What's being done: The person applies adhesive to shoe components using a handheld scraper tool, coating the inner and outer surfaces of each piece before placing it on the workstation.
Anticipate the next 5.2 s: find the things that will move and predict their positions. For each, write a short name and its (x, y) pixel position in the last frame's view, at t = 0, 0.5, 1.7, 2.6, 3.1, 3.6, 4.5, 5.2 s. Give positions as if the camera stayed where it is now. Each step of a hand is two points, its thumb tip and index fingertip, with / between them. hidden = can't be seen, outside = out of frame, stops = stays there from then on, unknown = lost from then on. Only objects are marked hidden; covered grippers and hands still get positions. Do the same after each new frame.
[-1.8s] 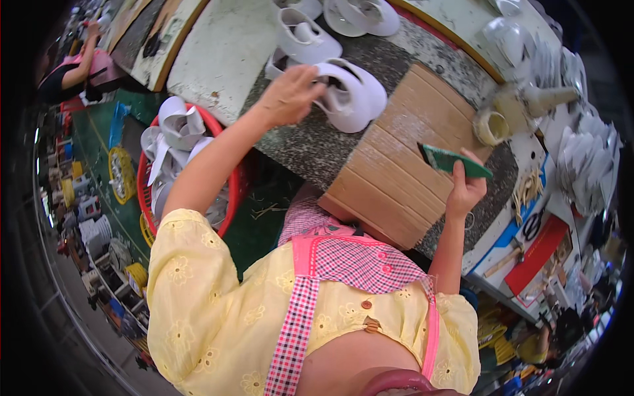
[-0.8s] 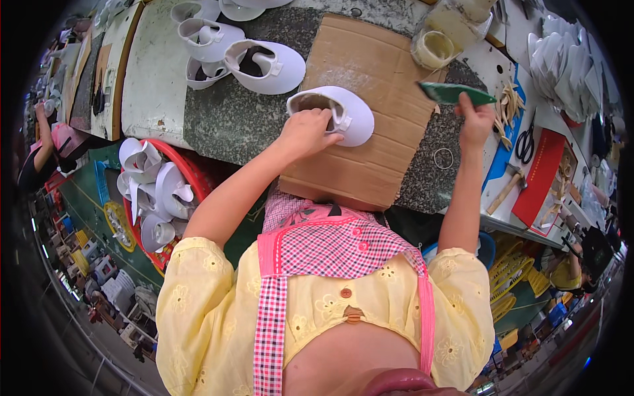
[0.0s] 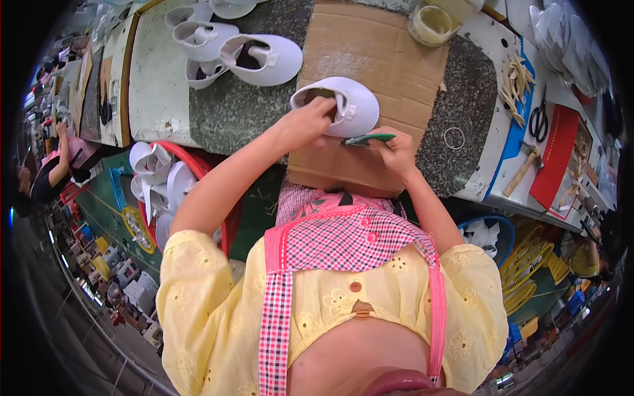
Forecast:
green glue brush: (369, 140) (473, 28) (411, 73) (407, 79) (370, 120) (405, 86) (442, 26) (463, 70)
white shoe upper: (337, 107) (328, 80) (310, 65) (352, 103) (333, 91) (336, 89) (343, 97) (334, 94)
left hand: (325, 135)/(322, 120) (339, 124)/(336, 105) (270, 40)/(314, 54) (329, 57)/(362, 75) (263, 41)/(338, 54) (348, 61)/(343, 72) (334, 112)/(338, 89) (338, 136)/(347, 115)
right hand: (383, 128)/(383, 123) (466, 29)/(468, 29) (414, 69)/(415, 65) (420, 76)/(419, 73) (388, 104)/(380, 104) (408, 85)/(408, 82) (451, 27)/(458, 25) (469, 71)/(469, 71)

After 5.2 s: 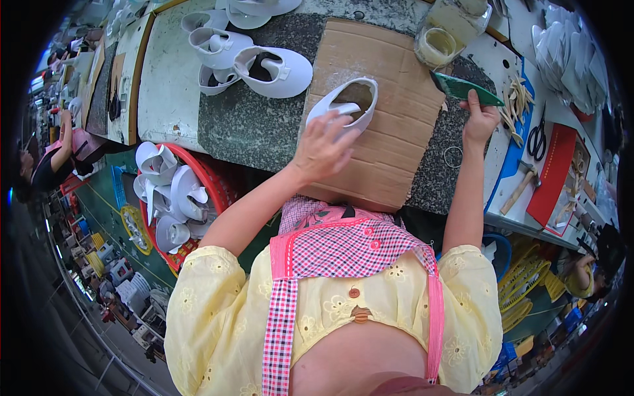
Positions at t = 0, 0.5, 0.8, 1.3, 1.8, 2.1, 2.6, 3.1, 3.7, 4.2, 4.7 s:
green glue brush: (466, 90) (470, 115) (394, 140) (367, 114) (369, 122) (368, 133) (364, 146) (376, 129) (346, 143) (333, 159) (321, 154)
white shoe upper: (343, 109) (366, 87) (371, 91) (362, 93) (357, 99) (358, 102) (347, 104) (374, 109) (325, 130) (311, 132) (309, 130)
left hand: (344, 150)/(354, 129) (333, 103)/(341, 91) (342, 63)/(345, 54) (339, 73)/(339, 62) (335, 78)/(336, 65) (349, 91)/(343, 71) (331, 92)/(321, 87) (379, 95)/(370, 89) (303, 140)/(301, 133) (294, 140)/(290, 148) (291, 135)/(292, 143)
right hand: (472, 91)/(471, 91) (482, 118)/(479, 114) (409, 133)/(397, 124) (378, 103)/(369, 97) (378, 114)/(366, 101) (373, 127)/(360, 105) (369, 137)/(358, 120) (382, 123)/(375, 114) (353, 143)/(348, 137) (339, 161)/(325, 157) (327, 156)/(315, 152)

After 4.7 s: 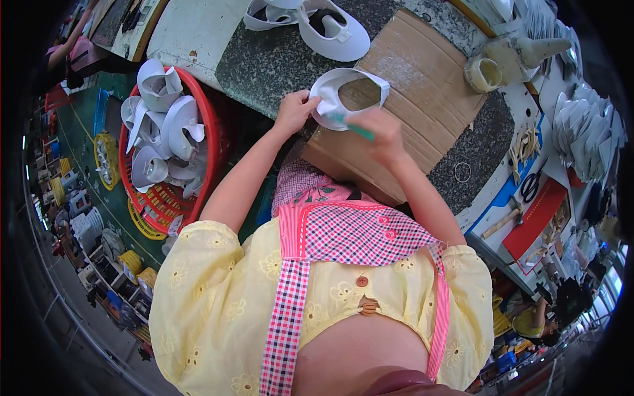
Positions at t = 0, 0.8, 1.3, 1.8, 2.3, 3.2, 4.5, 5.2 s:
green glue brush: (353, 126) (395, 79) (423, 105) (491, 131) (458, 106) (496, 80) (416, 105) (507, 107)
white shoe upper: (349, 98) (371, 86) (409, 87) outside (145, 89) (158, 76) stops
white shoe upper: (334, 31) (334, 31) (334, 31) (334, 31) (334, 31) (377, 62) (383, 93) (371, 71)
left hand: (319, 98)/(315, 106) (351, 79)/(350, 87) (426, 72)/(423, 64) (135, 44)/(131, 29) (148, 107)/(133, 124) (372, 91)/(370, 71) (358, 116)/(360, 99) (374, 121)/(383, 91)
right hand: (357, 130)/(348, 121) (396, 88)/(398, 79) (424, 99)/(422, 90) (496, 136)/(498, 133) (466, 112)/(467, 109) (500, 86)/(508, 84) (418, 110)/(420, 104) (507, 104)/(507, 104)

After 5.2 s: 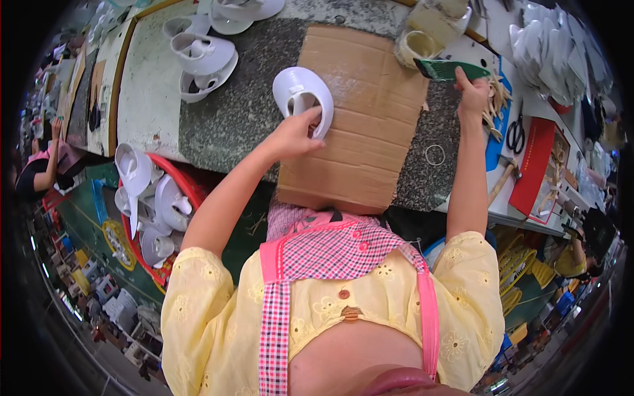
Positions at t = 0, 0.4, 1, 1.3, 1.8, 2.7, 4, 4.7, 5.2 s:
green glue brush: (452, 70) (341, 94) (338, 112) (338, 81) (339, 118) (429, 81) (359, 85) (341, 146) (445, 48)
white shoe upper: (303, 101) (296, 110) (287, 112) (295, 107) (282, 94) (314, 114) (318, 117) (299, 109) (292, 107)
left hand: (324, 146)/(324, 113) (313, 150)/(306, 110) (306, 150)/(295, 104) (309, 149)/(298, 100) (248, 74)/(291, 78) (322, 104)/(324, 93) (249, 82)/(322, 81) (244, 65)/(302, 69) (312, 75)/(308, 101)
right hand: (450, 68)/(451, 68) (347, 96)/(348, 95) (342, 108)/(342, 105) (343, 84)/(343, 82) (347, 116)/(347, 111) (443, 88)/(443, 87) (362, 93)/(361, 86) (353, 136)/(347, 128) (446, 50)/(449, 47)

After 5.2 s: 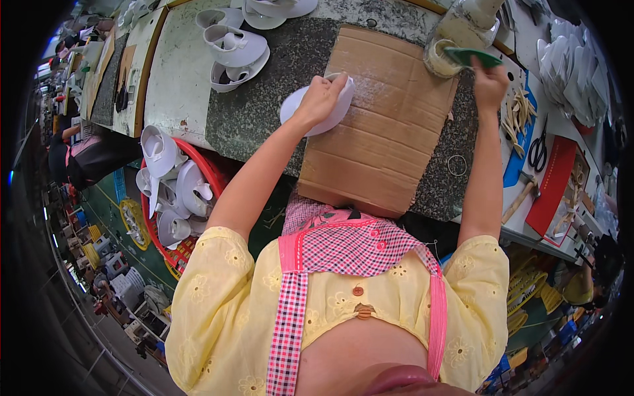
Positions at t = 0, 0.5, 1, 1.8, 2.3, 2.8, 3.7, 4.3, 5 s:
green glue brush: (472, 58) (438, 98) (440, 113) (350, 146) (391, 127) (386, 115) (371, 139) (353, 149) (368, 139)
white shoe upper: (319, 105) (314, 106) (330, 85) (348, 105) (384, 106) (374, 114) (361, 126) (342, 130) (338, 131)
left hand: (341, 75)/(335, 100) (324, 116)/(318, 108) (305, 111)/(306, 94) (336, 107)/(319, 87) (381, 102)/(384, 87) (365, 115)/(367, 97) (344, 140)/(341, 130) (316, 141)/(312, 133) (314, 140)/(315, 133)
right hand: (472, 60)/(475, 58) (447, 99)/(447, 97) (450, 111)/(447, 108) (358, 139)/(345, 112) (392, 117)/(386, 109) (394, 116)/(390, 110) (370, 138)/(372, 128) (358, 153)/(349, 144) (369, 145)/(365, 137)

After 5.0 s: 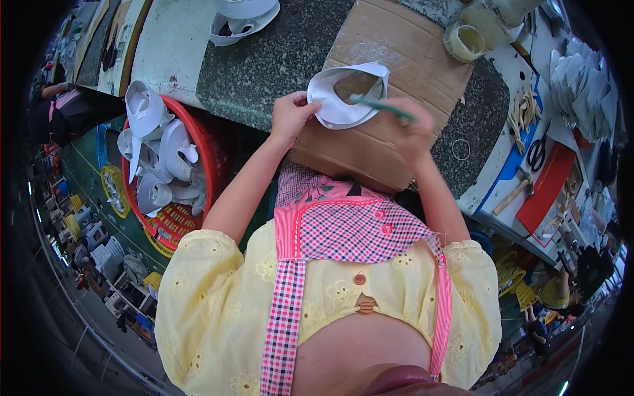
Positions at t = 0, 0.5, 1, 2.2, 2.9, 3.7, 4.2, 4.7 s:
green glue brush: (383, 108) (377, 65) (416, 89) (365, 114) (451, 92) (383, 118) (459, 105) (474, 40)
white shoe upper: (347, 96) (361, 70) (401, 77) (290, 53) (119, 116) (129, 111) stops
white shoe upper: (245, 5) (245, 5) (245, 5) (245, 5) (245, 5) outside (339, 59) (338, 62)
brown cardboard sheet: (382, 92) (382, 92) (382, 92) (283, 47) (354, 82) (362, 81) (377, 88) (377, 88)
left hand: (319, 102)/(320, 95) (355, 60)/(355, 57) (441, 54)/(432, 48) (249, 53)/(245, 49) (127, 142)/(123, 138) (239, 8)/outside (342, 78)/(339, 66) (348, 86)/(339, 68)
right hand: (383, 115)/(380, 105) (385, 71)/(380, 61) (419, 80)/(416, 68) (370, 105)/(358, 95) (461, 92)/(452, 82) (395, 111)/(389, 104) (466, 104)/(467, 95) (477, 38)/(482, 34)

